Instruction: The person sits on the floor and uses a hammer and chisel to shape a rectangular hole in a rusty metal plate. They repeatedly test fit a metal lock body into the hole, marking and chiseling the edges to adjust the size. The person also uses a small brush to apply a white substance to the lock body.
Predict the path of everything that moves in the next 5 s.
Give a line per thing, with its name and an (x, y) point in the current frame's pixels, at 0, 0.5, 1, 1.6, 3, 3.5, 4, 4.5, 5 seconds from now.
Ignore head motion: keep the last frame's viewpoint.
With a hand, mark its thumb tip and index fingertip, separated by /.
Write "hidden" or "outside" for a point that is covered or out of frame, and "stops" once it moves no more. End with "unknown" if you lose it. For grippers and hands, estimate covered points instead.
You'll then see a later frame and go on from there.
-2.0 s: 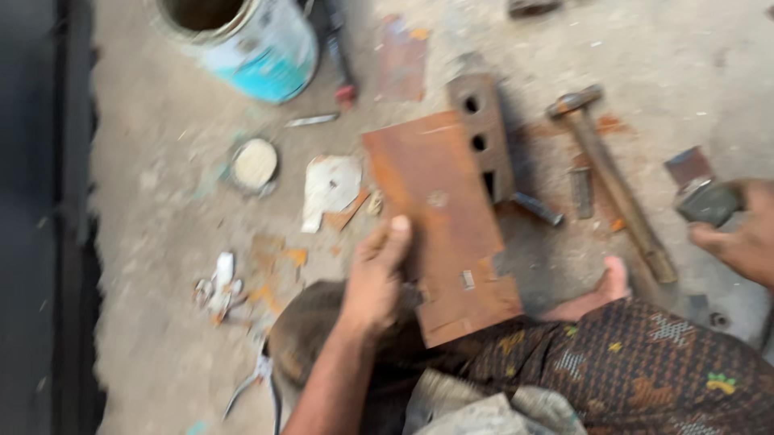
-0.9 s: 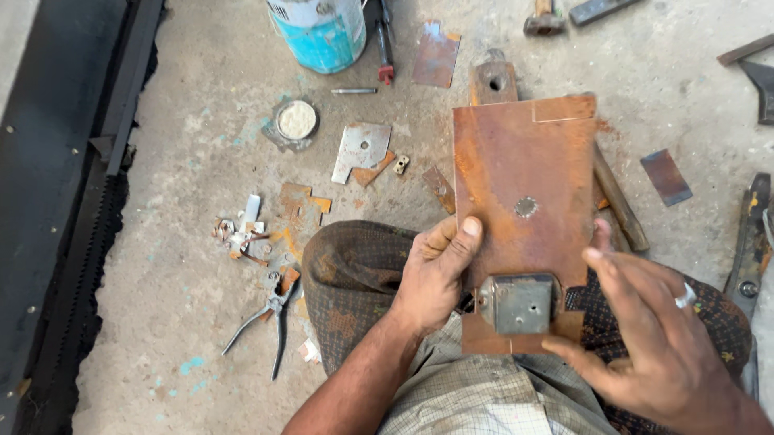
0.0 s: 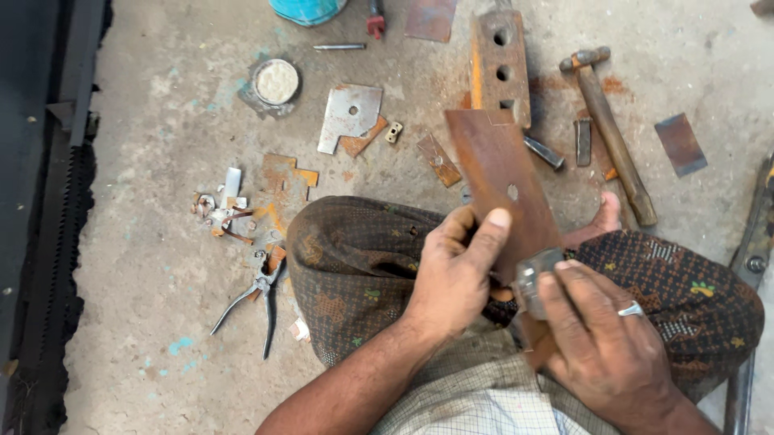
large rusty metal plate: (518, 224) (439, 209) (337, 237) (335, 233) (336, 233) (340, 229) (345, 220) (387, 195) (400, 190)
left hand: (498, 218)/(509, 226) (418, 281)/(417, 274) (348, 283)/(348, 270) (345, 289)/(344, 281) (346, 289)/(349, 285) (351, 286)/(351, 280) (354, 295)/(357, 272) (389, 270)/(393, 254) (401, 267)/(402, 252)
right hand: (554, 329)/(548, 278) (514, 256)/(500, 223) (424, 263)/(413, 262) (413, 267)/(409, 252) (414, 276)/(412, 258) (407, 273)/(406, 253) (418, 285)/(423, 258) (465, 263)/(462, 237) (477, 257)/(471, 238)

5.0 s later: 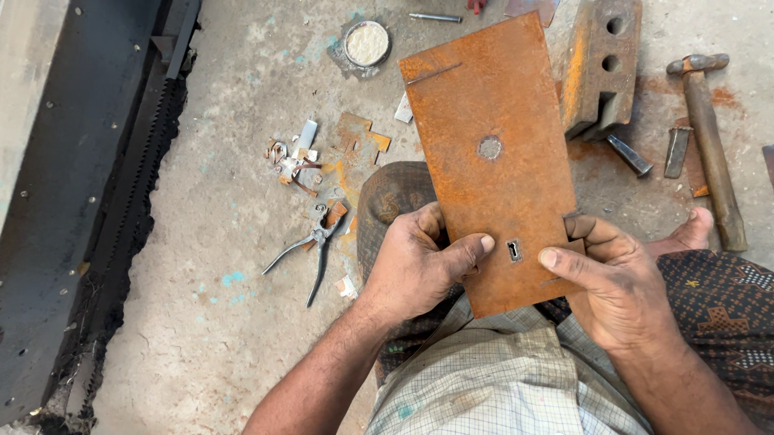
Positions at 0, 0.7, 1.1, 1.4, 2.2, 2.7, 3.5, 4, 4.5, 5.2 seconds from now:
large rusty metal plate: (493, 169) (494, 169) (493, 167) (504, 149) (481, 171) (500, 175) (442, 198) (392, 213) (401, 205) (405, 203)
gray metal lock body: hidden hidden hidden hidden (556, 209) (558, 247) (479, 271) (412, 271) (415, 268) (419, 266)
left hand: (486, 243)/(485, 230) (486, 241)/(485, 226) (485, 236)/(483, 226) (494, 218)/(469, 197) (530, 218)/(518, 192) (528, 248)/(526, 206) (454, 268)/(454, 219) (399, 267)/(407, 238) (386, 271)/(367, 239) (407, 301)/(389, 250)
right hand: (558, 252)/(554, 233) (553, 254)/(551, 232) (550, 253)/(549, 230) (560, 237)/(578, 218) (532, 269)/(533, 245) (566, 301)/(622, 246) (510, 302)/(523, 229) (438, 290)/(415, 237) (448, 290)/(425, 235) (455, 291)/(434, 234)

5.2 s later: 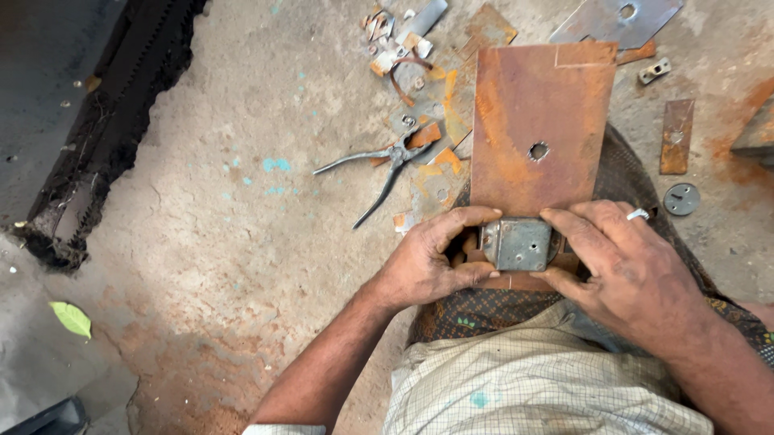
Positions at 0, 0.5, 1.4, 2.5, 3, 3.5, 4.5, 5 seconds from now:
large rusty metal plate: (537, 164) (537, 166) (536, 167) outside outside outside outside (361, 6)
gray metal lock body: (520, 244) (521, 246) (521, 245) hidden hidden (683, 310) outside (414, 85)
left hand: (492, 277)/(496, 214) (489, 275)/(495, 216) (511, 260)/(484, 238) outside outside (697, 346)/(723, 316) (748, 251)/(762, 210) (404, 88)/(383, 60)
right hand: (546, 284)/(554, 215) (549, 286)/(557, 217) (547, 284)/(563, 217) outside outside (686, 317)/(731, 278) (743, 275)/(766, 263) outside

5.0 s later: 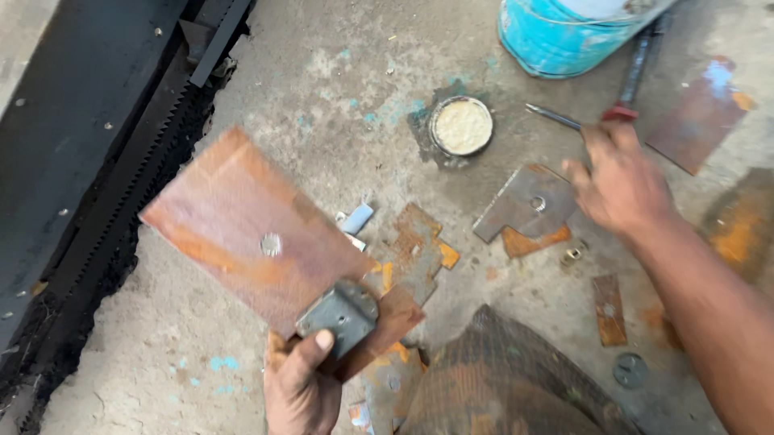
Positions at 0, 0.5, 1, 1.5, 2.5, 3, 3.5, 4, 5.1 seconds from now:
large rusty metal plate: (281, 254) (331, 250) (337, 259) (341, 258) (391, 284) (393, 300) (399, 298) (393, 298) (361, 262)
gray metal lock body: (340, 319) (378, 313) (382, 320) (384, 319) (429, 375) (430, 396) (433, 395) (428, 389) (401, 335)
thin metal marking tool: (556, 117) (561, 130) (501, 118) (498, 122) (544, 399) (524, 417) (507, 432) (532, 406) (488, 116)
left hand: (326, 339)/(310, 287) (366, 329)/(348, 288) (370, 335)/(351, 296) (372, 335)/(355, 298) (419, 396)/(396, 329) (419, 420)/(402, 343) (423, 414)/(407, 343) (418, 408)/(399, 337) (390, 351)/(369, 300)
right hand: (567, 167)/(586, 132) (573, 143)/(584, 138) (506, 123)/(507, 116) (504, 124)/(506, 117) (582, 393)/(594, 391) (557, 426)/(573, 411) (547, 429)/(560, 416) (570, 419)/(575, 397) (501, 110)/(499, 112)

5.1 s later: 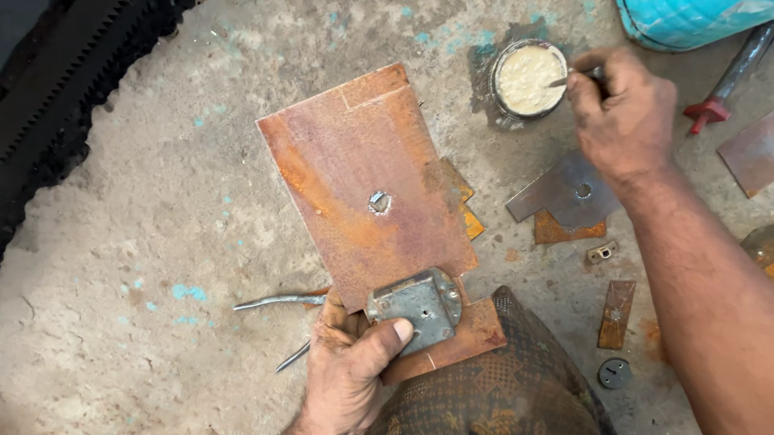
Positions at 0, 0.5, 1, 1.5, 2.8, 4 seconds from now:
large rusty metal plate: (382, 220) (426, 214) (521, 259) (548, 305) (558, 317) (534, 293)
gray metal lock body: (415, 312) (467, 299) (559, 303) (576, 316) (583, 320) (554, 314)
thin metal marking tool: (578, 79) (639, 103) (590, 426) outside (592, 432) outside
left hand: (402, 329)/(381, 264) (443, 330)/(420, 271) (509, 430)/(472, 371) outside/(492, 398) outside/(504, 405) outside/(500, 370)
right hand: (585, 75)/(580, 77) (652, 149)/(653, 134) outside/(625, 427) outside outside/(612, 423) outside/(735, 390)

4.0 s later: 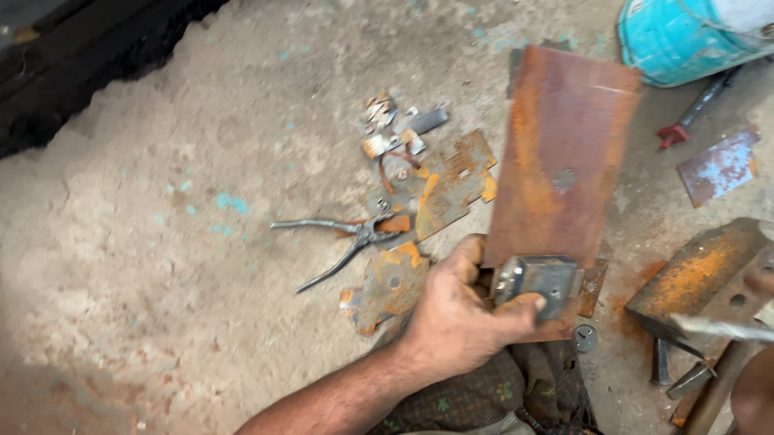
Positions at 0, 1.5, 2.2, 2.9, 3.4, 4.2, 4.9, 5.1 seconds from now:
large rusty metal plate: (560, 193) (442, 116) (463, 113) (611, 304) outside outside (724, 342) (724, 340)
gray metal lock body: (537, 285) hidden (625, 191) stops
thin metal marking tool: (726, 329) hidden (638, 177) (638, 245) stops
steel chisel punch: (660, 360) (660, 360) (660, 360) (660, 360) (660, 360) (612, 428) (698, 294) (688, 299)
left hand: (538, 304)/(521, 263) (409, 211)/(384, 175) (424, 220)/(399, 177) (528, 352)/(515, 292) (700, 253)/(678, 293) outside/(595, 424) (716, 330)/(708, 311) (702, 328)/(695, 318)
right hand: (661, 324)/(689, 278) (635, 109)/(630, 111) (653, 200)/(660, 197) (651, 405)/(611, 359) outside (762, 417)/(751, 403) (706, 376)/(695, 365) (706, 374)/(694, 362)

